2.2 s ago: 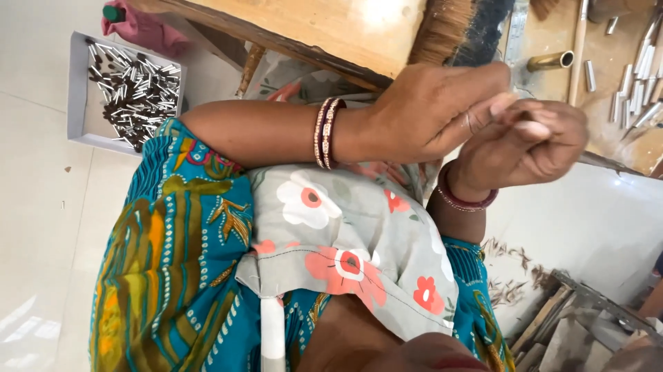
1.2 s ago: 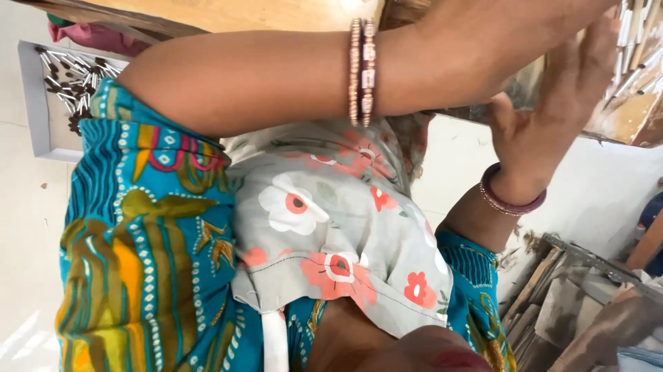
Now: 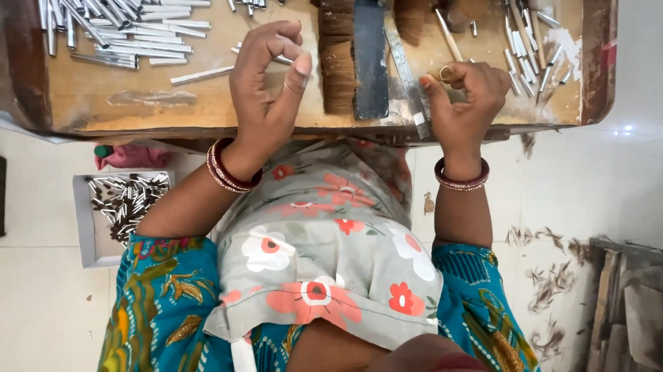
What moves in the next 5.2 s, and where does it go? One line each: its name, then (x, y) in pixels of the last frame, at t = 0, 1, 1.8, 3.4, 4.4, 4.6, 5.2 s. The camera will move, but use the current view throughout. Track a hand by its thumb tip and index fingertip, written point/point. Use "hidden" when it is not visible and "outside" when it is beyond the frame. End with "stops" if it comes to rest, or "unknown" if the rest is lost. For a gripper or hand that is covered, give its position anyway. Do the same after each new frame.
brass tube: (448, 74) (425, 78) (372, 72) stops
silver metal ferrule: hidden hidden hidden hidden (390, 112) (387, 114) (377, 118)
left hand: (306, 57)/(297, 58) (306, 73)/(295, 67) (401, 104)/(404, 94) unknown
right hand: (415, 77)/(441, 75) (432, 79)/(449, 72) (447, 105)/(442, 110) (438, 109)/(445, 101) (423, 116)/(430, 106) (413, 126)/(431, 107) (424, 136)/(433, 107)

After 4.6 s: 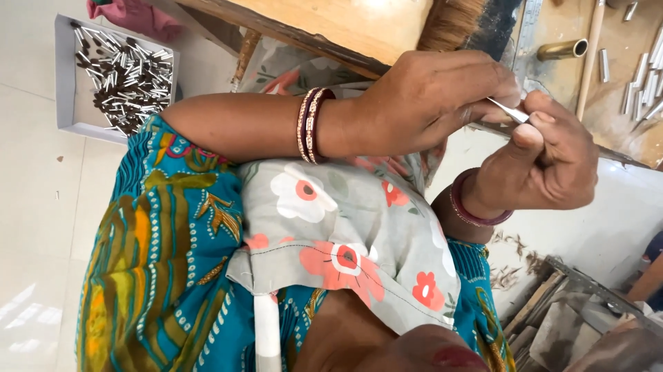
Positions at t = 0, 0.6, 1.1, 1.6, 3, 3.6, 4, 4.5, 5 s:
silver metal ferrule: (512, 112) (499, 111) (509, 121) (497, 48) (499, 109) (494, 132) (507, 131) (511, 147) (505, 150)
small tuft of brown bristles: hidden hidden hidden hidden (500, 100) (513, 108) (522, 114) (520, 128) (511, 132)
left hand: (492, 116)/(508, 92) (487, 116)/(498, 93) (495, 130)/(494, 110) (497, 76)/(484, 69) (493, 125)/(484, 106) (496, 100)/(494, 94) (492, 140)/(487, 124) (440, 155)/(431, 145) (444, 146)/(437, 138)
right hand: (535, 138)/(552, 120) (524, 149)/(548, 119) (488, 191)/(576, 113) (595, 65)/(606, 68) (478, 134)/(494, 109) (479, 157)/(489, 127) (481, 166)/(495, 146) (513, 160)/(521, 152) (504, 162)/(507, 155)

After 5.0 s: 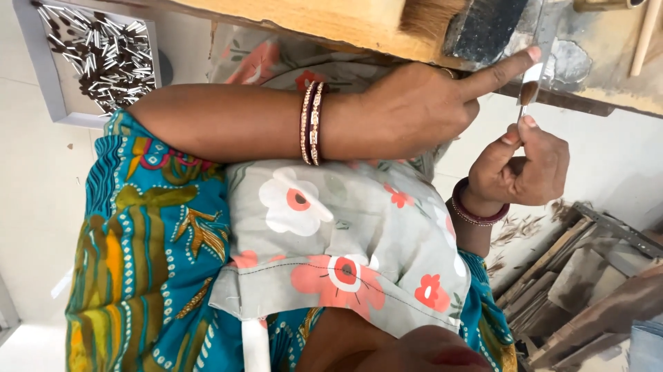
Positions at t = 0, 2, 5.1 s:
brass tube: (607, 3) hidden (591, 26)
left hand: (450, 113)/(442, 105) outside unknown
right hand: (519, 129)/(523, 121) (478, 18)/outside (552, 25)/(581, 1)

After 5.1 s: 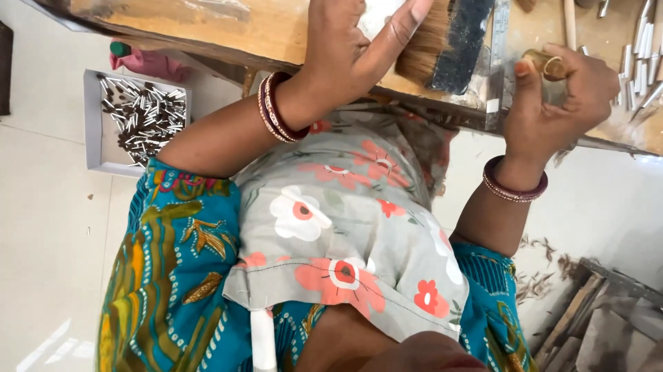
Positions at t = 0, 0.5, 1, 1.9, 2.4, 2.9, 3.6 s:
brass tube: (545, 64) (540, 58) (532, 62) (526, 42) stops
silver metal ferrule: hidden hidden hidden hidden hidden outside (492, 99)
right hand: (514, 65)/(539, 46) (513, 65)/(540, 68) (546, 57)/(555, 56) (494, 109)/(512, 84) (576, 115)/(560, 109) (554, 107)/(557, 87) (524, 116)/(534, 99)

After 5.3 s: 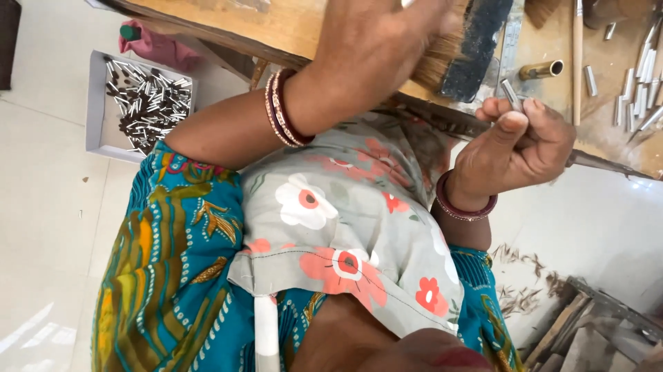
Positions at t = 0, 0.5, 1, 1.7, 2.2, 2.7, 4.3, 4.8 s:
thin wooden brush handle with metal tip: (578, 60) (578, 60) (483, 113) (535, 55) stops
silver metal ferrule: (511, 94) (458, 18) (462, 3) (473, 53) (482, 131) (481, 141) hidden hidden
small tuft of brown bristles: hidden hidden hidden (471, 39) (484, 76) (496, 110) hidden hidden
left hand: (454, 24)/(449, 10) (458, 44)/(444, 46) (458, 19)/(442, 35) (468, 75)/(465, 74) (474, 116)/(481, 105) (478, 118)/(481, 111) (457, 125)/(433, 120) (419, 61)/(432, 0)
right hand: (522, 126)/(532, 115) (571, 81)/(583, 82) (500, 143)/(515, 140) (546, 115)/(573, 102) (471, 151)/(490, 127) (471, 154)/(484, 129) (620, 105)/(605, 100) (462, 83)/(486, 77)

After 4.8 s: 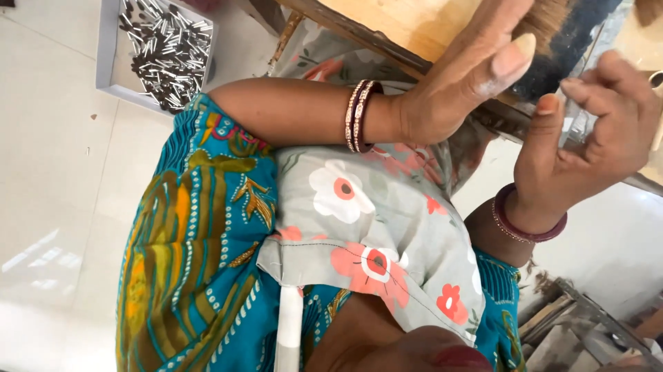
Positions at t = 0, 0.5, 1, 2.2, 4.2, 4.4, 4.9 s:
brass tube: (652, 80) (652, 80) (652, 80) (652, 80) (648, 96) (646, 92) (624, 91)
small tuft of brown bristles: hidden hidden (574, 49) (586, 148) hidden hidden hidden
left hand: (505, 57)/outside (503, 60)/outside (505, 53)/(512, 40) (561, 130)/(576, 115) (506, 12)/(485, 30) (517, 16)/(509, 32) (510, 17)/(475, 42)
right hand: (540, 88)/(566, 85) (530, 89)/(536, 72) (558, 62)/(561, 65) (542, 148)/(602, 103) (599, 85)/(618, 94) (604, 85)/(621, 94) (597, 97)/(619, 100)

